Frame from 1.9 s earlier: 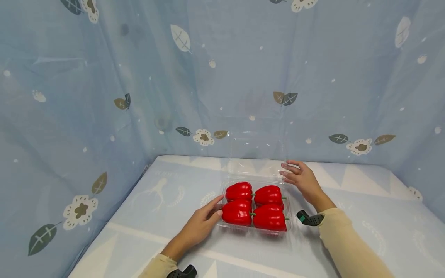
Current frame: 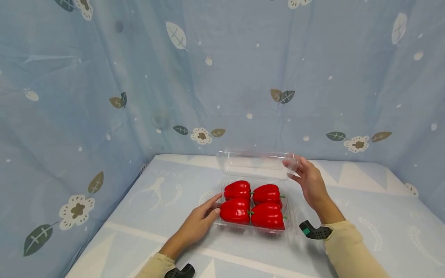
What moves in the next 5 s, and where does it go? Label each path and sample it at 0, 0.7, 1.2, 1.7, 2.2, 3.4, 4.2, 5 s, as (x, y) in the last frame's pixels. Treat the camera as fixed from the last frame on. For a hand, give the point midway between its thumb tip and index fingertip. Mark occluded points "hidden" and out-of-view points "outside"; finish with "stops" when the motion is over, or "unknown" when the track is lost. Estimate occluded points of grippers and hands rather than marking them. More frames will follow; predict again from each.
clear plastic clamshell box of red peppers: (254, 192) (256, 198) stops
right hand: (292, 158) (289, 177) (286, 188) (284, 196) (282, 202) (286, 204) (290, 210) (291, 216)

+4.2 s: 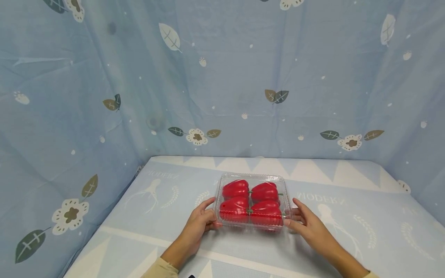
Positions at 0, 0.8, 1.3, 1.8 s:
right hand: (286, 209) (287, 215) (289, 219) (290, 221)

